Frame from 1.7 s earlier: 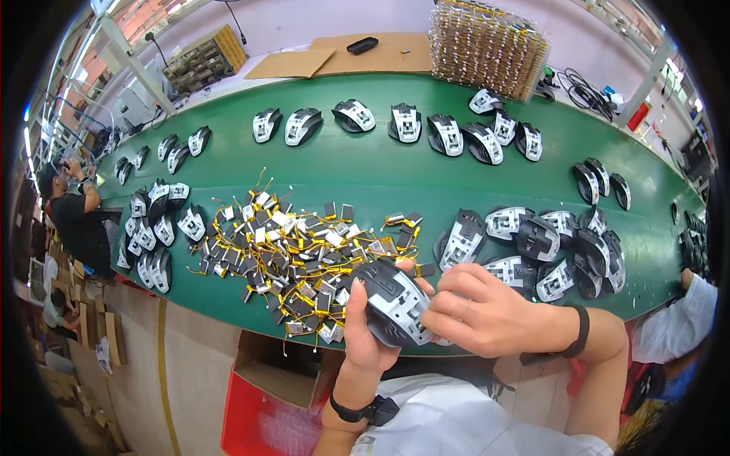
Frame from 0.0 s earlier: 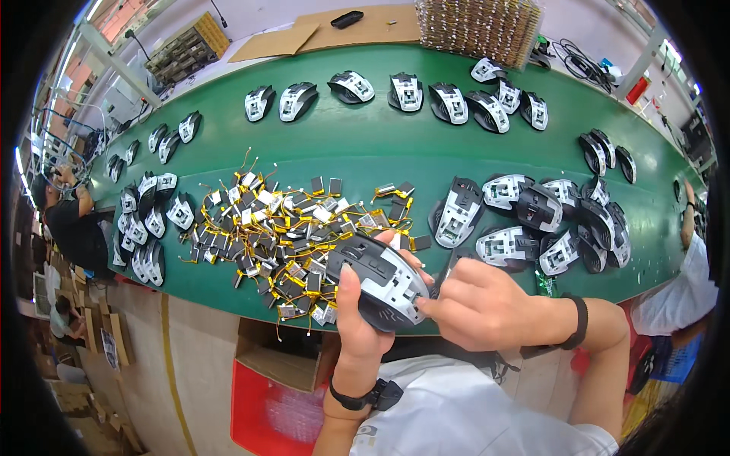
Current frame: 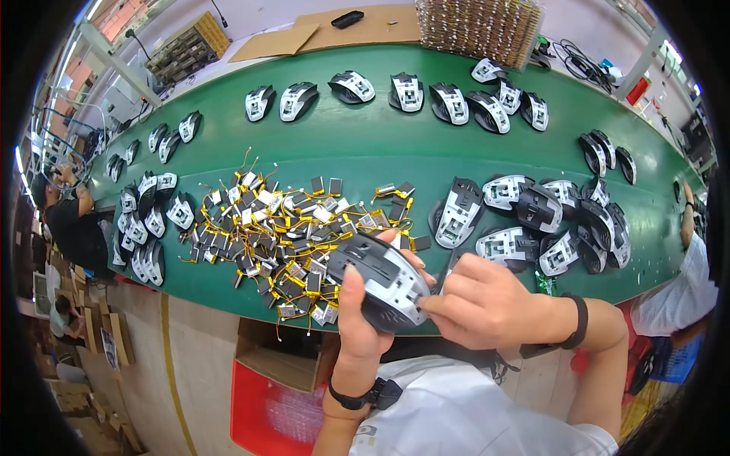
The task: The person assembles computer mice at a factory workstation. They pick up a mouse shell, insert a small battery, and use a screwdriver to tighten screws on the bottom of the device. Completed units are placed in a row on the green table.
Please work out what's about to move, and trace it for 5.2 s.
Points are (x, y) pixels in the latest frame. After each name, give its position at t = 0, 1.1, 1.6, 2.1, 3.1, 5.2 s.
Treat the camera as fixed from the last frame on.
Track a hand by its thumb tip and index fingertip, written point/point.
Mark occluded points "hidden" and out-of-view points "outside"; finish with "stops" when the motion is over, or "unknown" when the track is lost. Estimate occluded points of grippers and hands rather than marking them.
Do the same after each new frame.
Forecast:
black and silver mouse shell: (380, 283) (385, 284) (396, 286) (407, 290) (405, 262) (421, 271)
left hand: (345, 270)/(396, 234) (331, 301)/(383, 230) (366, 320)/(388, 234) (391, 333)/(403, 244) (344, 267)/(401, 221) (386, 260)/(435, 241)
right hand: (446, 318)/(437, 305) (443, 322)/(442, 275) (426, 310)/(429, 318) (430, 316)/(429, 322) (446, 291)/(445, 267) (442, 306)/(454, 288)

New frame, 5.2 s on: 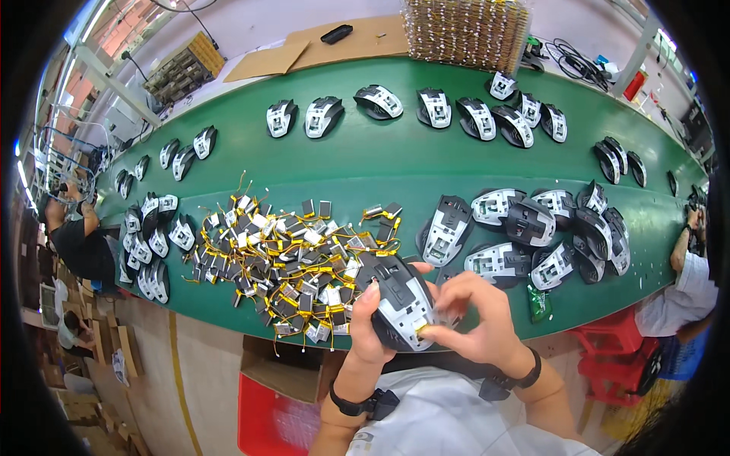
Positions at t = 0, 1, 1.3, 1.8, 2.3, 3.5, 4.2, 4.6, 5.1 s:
black and silver mouse shell: (396, 301) (381, 296) (399, 295) (421, 297) (584, 156) (601, 165) stops
black and silver mouse shell: (553, 122) (553, 122) (553, 122) (553, 122) (553, 122) (360, 317) (419, 289) (439, 282) (445, 278)
small battery with yellow tape: (424, 328) (403, 307) (424, 311) hidden hidden hidden hidden hidden hidden
small battery with yellow tape: hidden hidden hidden hidden hidden (372, 211) (409, 264) (411, 272) (415, 265)
left hand: (367, 287)/(420, 264) (333, 283)/(391, 254) (353, 283)/(410, 253) (409, 316)/(425, 247) (417, 294)/(407, 252) (325, 346)/(352, 282) (382, 345)/(403, 278) (433, 338)/(406, 278) (440, 340)/(415, 274)
right hand: (424, 330)/(436, 312) (434, 336)/(415, 320) (441, 328)/(430, 322) (426, 348)/(443, 267) (581, 160)/(592, 157) (383, 223)/(374, 209) (406, 258)/(403, 226) (415, 275)/(403, 266) (421, 262)/(422, 254)

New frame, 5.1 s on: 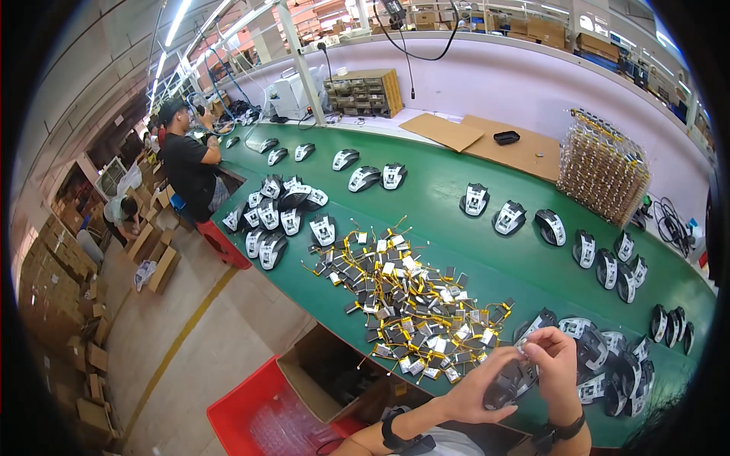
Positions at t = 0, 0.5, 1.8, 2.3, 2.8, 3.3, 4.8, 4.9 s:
black and silver mouse shell: (510, 382) (458, 342) (457, 381) (458, 386) (465, 366) (466, 356) (478, 348) (482, 351)
small battery with yellow tape: (524, 348) hidden hidden hidden hidden (512, 383) (499, 371) (501, 375)
left hand: (512, 407)/(522, 353) (443, 322)/(485, 312) (481, 410)/(474, 340) (489, 418)/(478, 352) (463, 386)/(482, 325) (466, 354)/(483, 311) (473, 344)/(499, 309) (480, 339)/(507, 314)
right hand: (529, 346)/(530, 342) (502, 367)/(509, 357) (507, 378)/(514, 377) (496, 378)/(503, 381) (503, 382)/(499, 382) (503, 384)/(497, 381) (496, 390)/(508, 372) (500, 390)/(509, 375)

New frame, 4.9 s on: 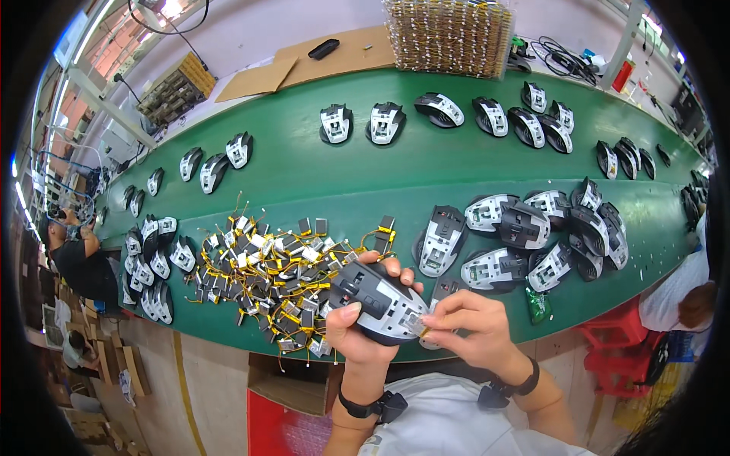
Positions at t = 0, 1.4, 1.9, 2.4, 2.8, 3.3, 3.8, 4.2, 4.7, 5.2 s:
black and silver mouse shell: (379, 303) (402, 304) (402, 306) (516, 253) (599, 149) stops
black and silver mouse shell: (561, 116) (561, 116) (561, 116) (561, 116) (561, 116) (613, 103) (624, 91) (585, 251) (584, 287) hidden
black and silver mouse shell: (490, 116) (490, 116) (490, 116) (490, 116) (490, 116) (501, 118) (499, 130) (504, 123) (505, 120) (610, 258)
left hand: (348, 308)/(375, 254) (369, 288)/(402, 256) (357, 296)/(397, 252) (433, 285)/(456, 239) (435, 249)/(430, 218) (526, 139)/(511, 108) (504, 126)/(507, 112) (520, 141)/(509, 108) (519, 137)/(515, 105) (599, 273)/(640, 261)
right hand: (425, 339)/(424, 320) (450, 329)/(437, 322) (432, 340)/(440, 296) (521, 266)/(499, 221) (593, 149)/(599, 141) (562, 115)/(571, 115) (576, 115)/(578, 98) (582, 283)/(573, 250) (569, 317)/(567, 294) (619, 269)/(602, 247)

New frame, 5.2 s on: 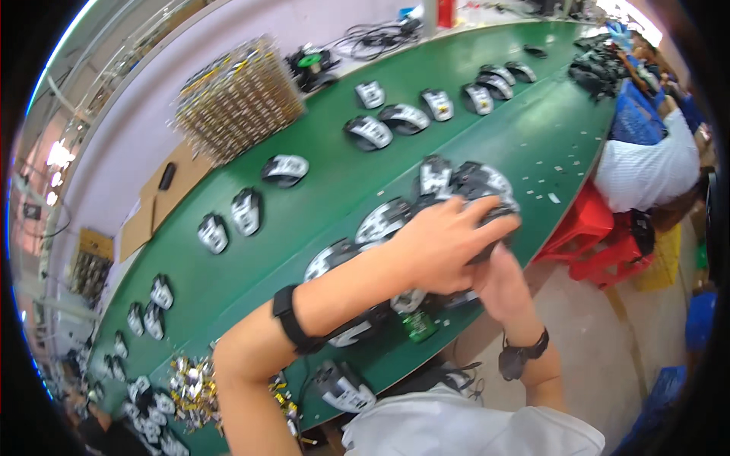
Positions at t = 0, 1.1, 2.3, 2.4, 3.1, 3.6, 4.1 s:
black and silver mouse shell: (488, 228) (521, 226) (519, 219) stops
black and silver mouse shell: (404, 117) (404, 117) (513, 151) (507, 155) (508, 171) stops
black and silver mouse shell: (368, 131) (368, 131) (384, 133) (383, 137) (422, 235) (419, 257) (419, 257)
black and silver mouse shell: (370, 93) (370, 93) (370, 93) (370, 93) (379, 91) (380, 125) (416, 147)
black and silver mouse shell: (285, 170) (285, 170) (285, 170) (285, 170) (285, 170) (306, 168) (373, 218)
left hand: (467, 264)/(515, 223) (347, 405)/(360, 384) (367, 158)/(397, 123) (368, 161)/(396, 128) (412, 269)/(420, 225) (297, 178)/(307, 140) (331, 220)/(364, 185)
right hand: (496, 242)/(473, 221) (528, 227)/(541, 223) (521, 174)/(505, 150) (514, 182)/(505, 153) (365, 110)/(380, 89) (394, 135)/(382, 110) (436, 169)/(393, 132)

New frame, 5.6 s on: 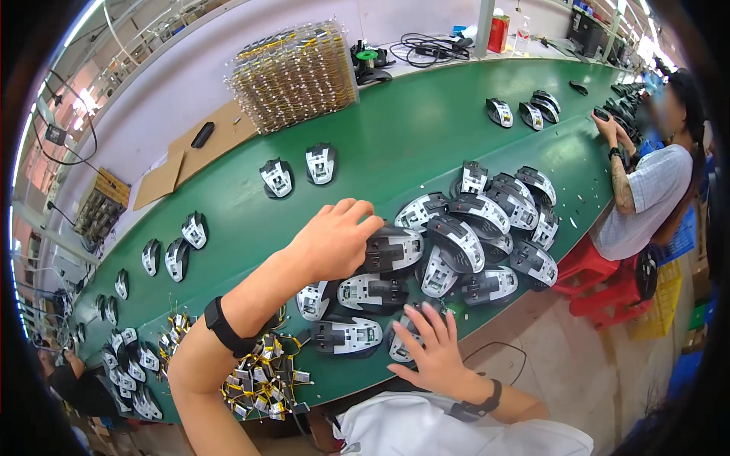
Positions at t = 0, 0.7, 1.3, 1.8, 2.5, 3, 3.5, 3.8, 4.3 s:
black and silver mouse shell: (533, 262) (521, 252) (524, 258) hidden hidden hidden hidden hidden hidden
black and silver mouse shell: (321, 163) (321, 163) (328, 161) (220, 21) outside outside (275, 455) (248, 428) (238, 385)
small battery with yellow tape: hidden hidden hidden hidden (297, 379) (297, 379) (297, 379) (298, 381) (289, 354)
left hand: (356, 244)/(375, 225) (352, 232)/(364, 211) (352, 162)/(315, 145) (247, 46)/(208, 7) unknown
right hand: (393, 365)/(396, 328) (528, 279)/(539, 252) (525, 281)/(551, 259) (521, 288)/(524, 263) (366, 430)/(354, 431) (320, 400)/(304, 405) (332, 386)/(323, 375) (319, 378)/(314, 374) (297, 347)/(299, 341)

